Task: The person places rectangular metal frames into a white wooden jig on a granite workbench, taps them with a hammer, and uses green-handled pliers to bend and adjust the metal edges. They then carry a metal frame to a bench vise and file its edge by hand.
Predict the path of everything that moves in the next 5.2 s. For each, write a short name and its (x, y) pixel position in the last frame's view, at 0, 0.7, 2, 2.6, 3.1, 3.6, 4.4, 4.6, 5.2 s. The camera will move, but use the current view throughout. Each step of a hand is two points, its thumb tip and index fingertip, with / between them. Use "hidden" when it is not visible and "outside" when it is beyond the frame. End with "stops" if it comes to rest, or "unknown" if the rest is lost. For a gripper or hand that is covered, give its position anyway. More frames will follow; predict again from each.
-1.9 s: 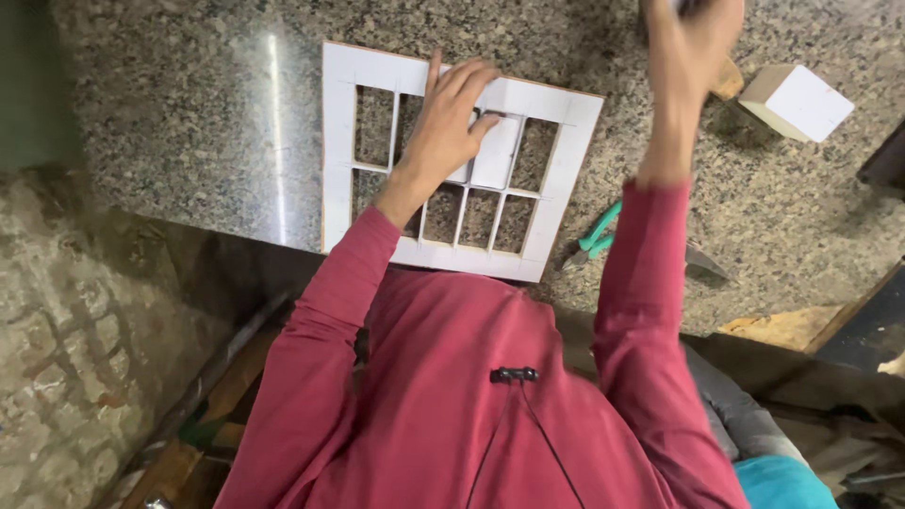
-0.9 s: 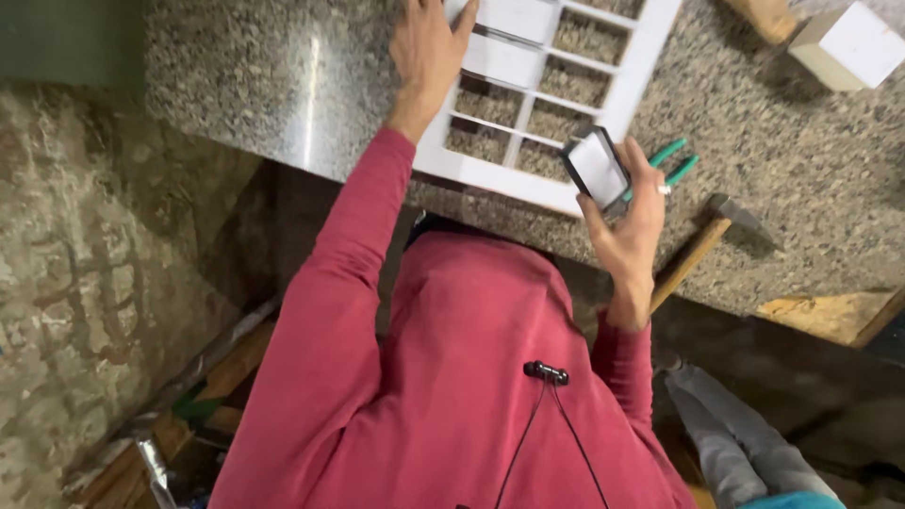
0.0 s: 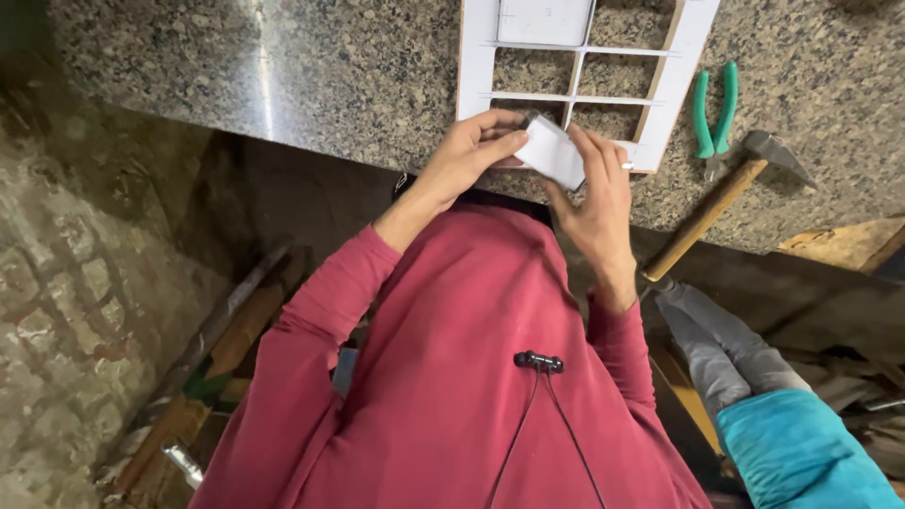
white wooden grid jig: (585, 31) (585, 31) (585, 31) (601, 17) (603, 29) (600, 40) (599, 37) (600, 34) (607, 18)
rectangular metal frame: (554, 151) (581, 173) (634, 145) (530, 115) (544, 114) (546, 112) stops
small white rectangular block: (553, 153) (587, 178) (734, 142) (714, 129) stops
left hand: (519, 139)/(528, 124) (548, 147)/(559, 151) (622, 132)/(612, 132) (487, 120)/(470, 98) (518, 135)/(516, 86) (515, 129)/(523, 91) (508, 120)/(524, 80) (511, 123)/(527, 78) (520, 128)/(523, 70)
right hand: (544, 185)/(575, 127) (637, 194)/(604, 165) (685, 160)/(747, 114) (544, 138)/(545, 87) (564, 141)/(570, 89) stops

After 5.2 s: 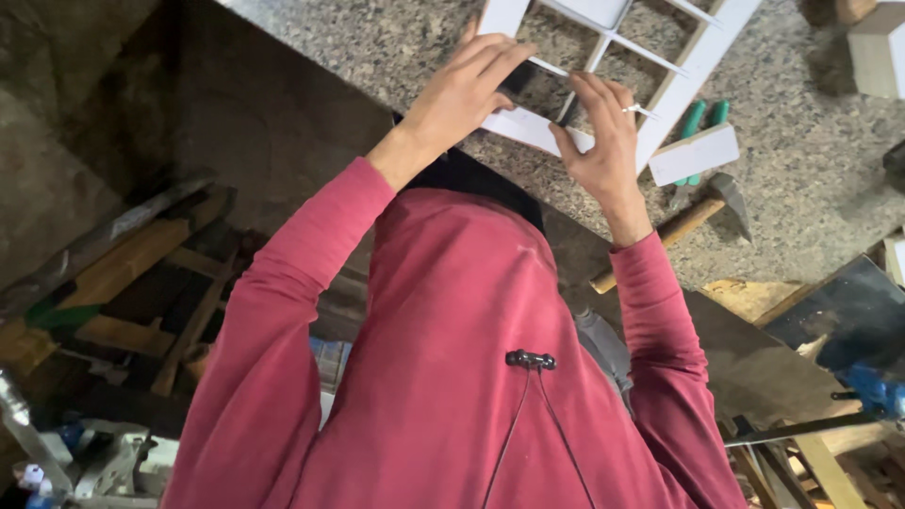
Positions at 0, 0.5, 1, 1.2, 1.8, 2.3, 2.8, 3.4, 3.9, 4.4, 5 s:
white wooden grid jig: (619, 25) (629, 7) outside outside (626, 8) (616, 20) (603, 44) (611, 32) (611, 32) (607, 32) (606, 23)
small white rectangular block: (694, 154) (694, 154) (694, 154) (694, 154) (694, 154) (694, 154) (702, 156) (573, 169) (534, 147) (560, 98) (529, 90)
wooden mallet stick: hidden outside (572, 65) (547, 65) (592, 133) (607, 173) (644, 96) stops
left hand: (508, 110)/(531, 47) (503, 116)/(497, 72) (509, 108)/(503, 69) (508, 107)/(503, 64) (500, 116)/(512, 82) (485, 107)/(498, 86) (485, 118)/(496, 90) (537, 198)/(546, 134) (509, 142)/(520, 116) (474, 95)/(470, 49) (476, 132)/(481, 57)
right hand: (551, 131)/(571, 80) outside (571, 105)/(601, 56) (558, 110)/(560, 62) (579, 173)/(604, 142) (576, 186)/(616, 180) (648, 148)/(684, 123) (580, 159)/(602, 132) (513, 171)/(534, 116) (568, 123)/(577, 72) (571, 92)/(536, 71)

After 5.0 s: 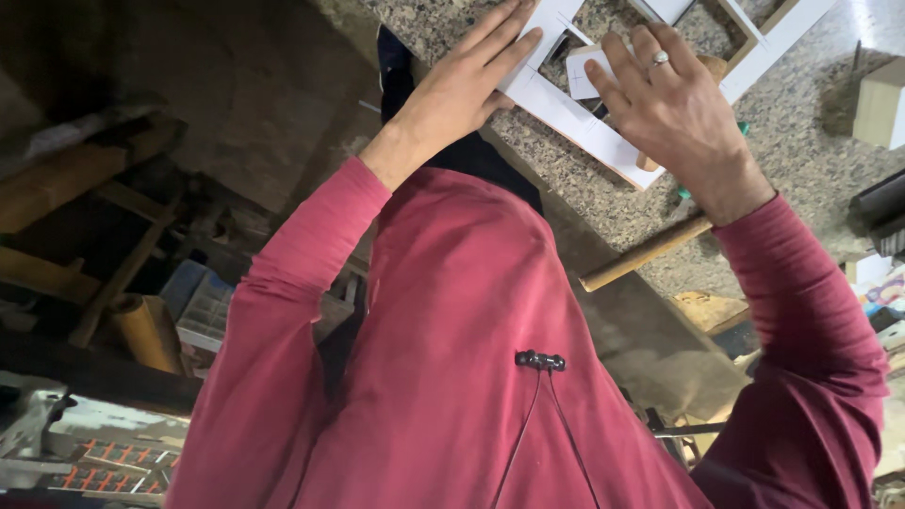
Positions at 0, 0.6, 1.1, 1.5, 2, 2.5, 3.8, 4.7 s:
white wooden grid jig: (672, 21) (677, 14) (675, 18) (675, 22) (676, 32) (641, 38) (647, 32) (623, 6)
small white rectangular block: (594, 75) (584, 72) (578, 70) (583, 69) (603, 91) (601, 91) (609, 91) (569, 74)
wooden-handled hammer: (653, 249) (653, 249) (653, 249) (653, 249) (653, 249) (650, 243) (583, 219) (541, 158)
left hand: (510, 109)/(539, 29) (511, 108)/(541, 28) (507, 108)/(535, 33) (506, 106)/(537, 38) (558, 80)/(582, 32) (548, 59)/(566, 39) (550, 70)/(567, 49) (507, 43)/(524, 25)
right hand: (625, 85)/(596, 56) (578, 105)/(594, 63) (568, 98)/(584, 58) (563, 99)/(583, 60) (561, 95)/(597, 54) (649, 222)/(692, 226) (573, 206)/(626, 197) (540, 168)/(583, 144)

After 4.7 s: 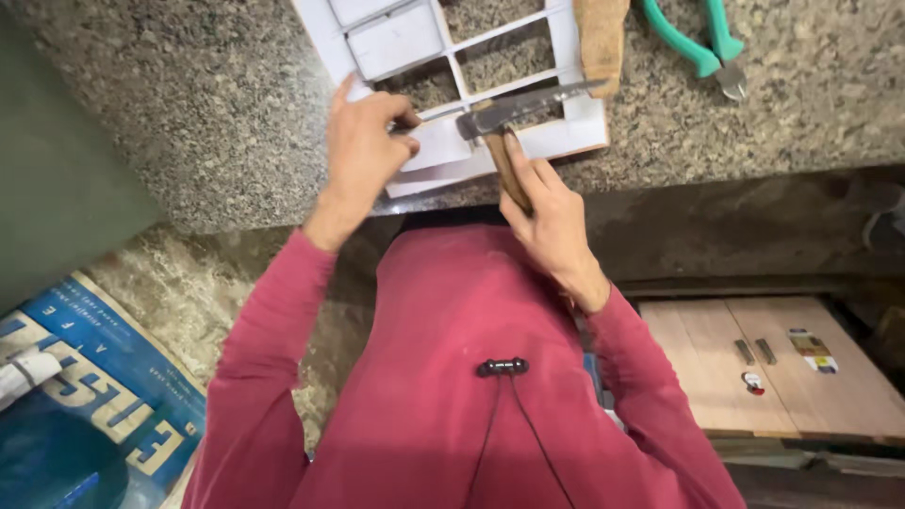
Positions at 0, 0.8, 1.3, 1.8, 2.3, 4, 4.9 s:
white wooden grid jig: (445, 35) (434, 40) (420, 36) (420, 53) (420, 62) hidden outside
small white rectangular block: (433, 143) (418, 148) (402, 148) (400, 154) (396, 146) (442, 54) (442, 54)
wooden-handled hammer: (516, 181) (555, 174) (525, 182) (553, 199) (556, 203) (502, 71) (464, 45)
left hand: (418, 143)/(413, 125) (397, 146)/(396, 129) (379, 143)/(381, 123) (400, 175)/(401, 129) (399, 167)/(399, 122) unknown
right hand: (521, 190)/(534, 140) (519, 188)/(537, 138) (505, 194)/(529, 145) (526, 208)/(575, 162) (535, 204)/(591, 175) (526, 23)/(538, 41) outside

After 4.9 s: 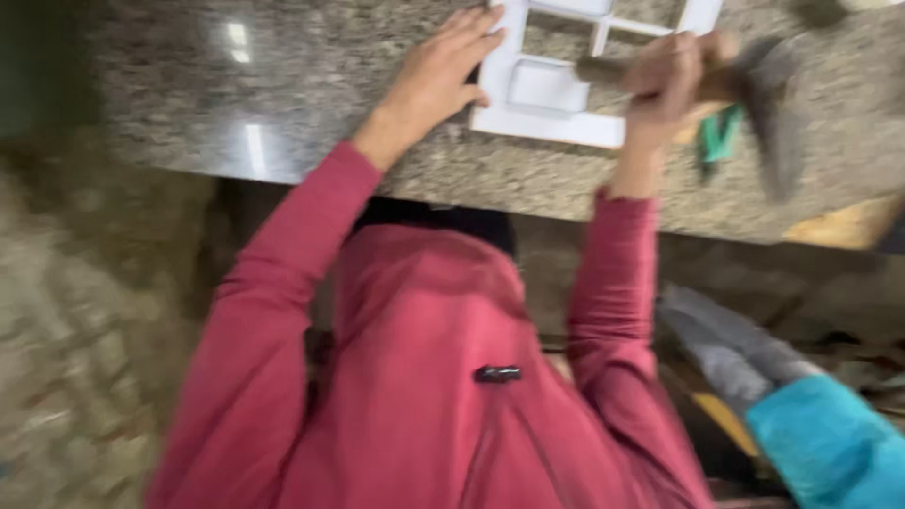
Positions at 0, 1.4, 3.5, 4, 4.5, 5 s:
wooden-handled hammer: (683, 79) (759, 140) (599, 68) (682, 105) (725, 124) (730, 176)
right hand: (691, 37)/(687, 50) (790, 112)/(764, 133) (588, 36)/(592, 59) (763, 73)/(758, 86) (715, 79)/(710, 104) (742, 147)/(727, 166)

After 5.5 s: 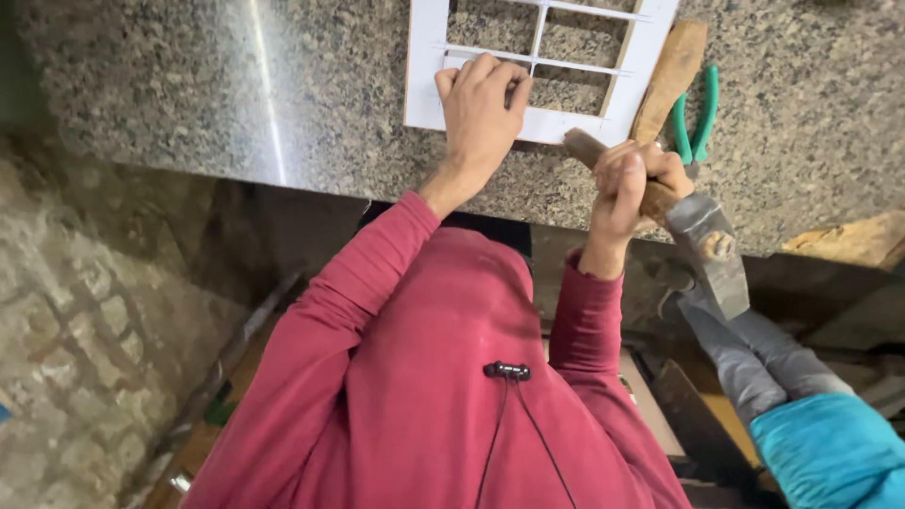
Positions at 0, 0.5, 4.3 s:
wooden-handled hammer: (643, 188) (665, 189) (677, 134)
right hand: (638, 153)/(635, 175) (657, 159)/(651, 178) (747, 134)/(700, 130)

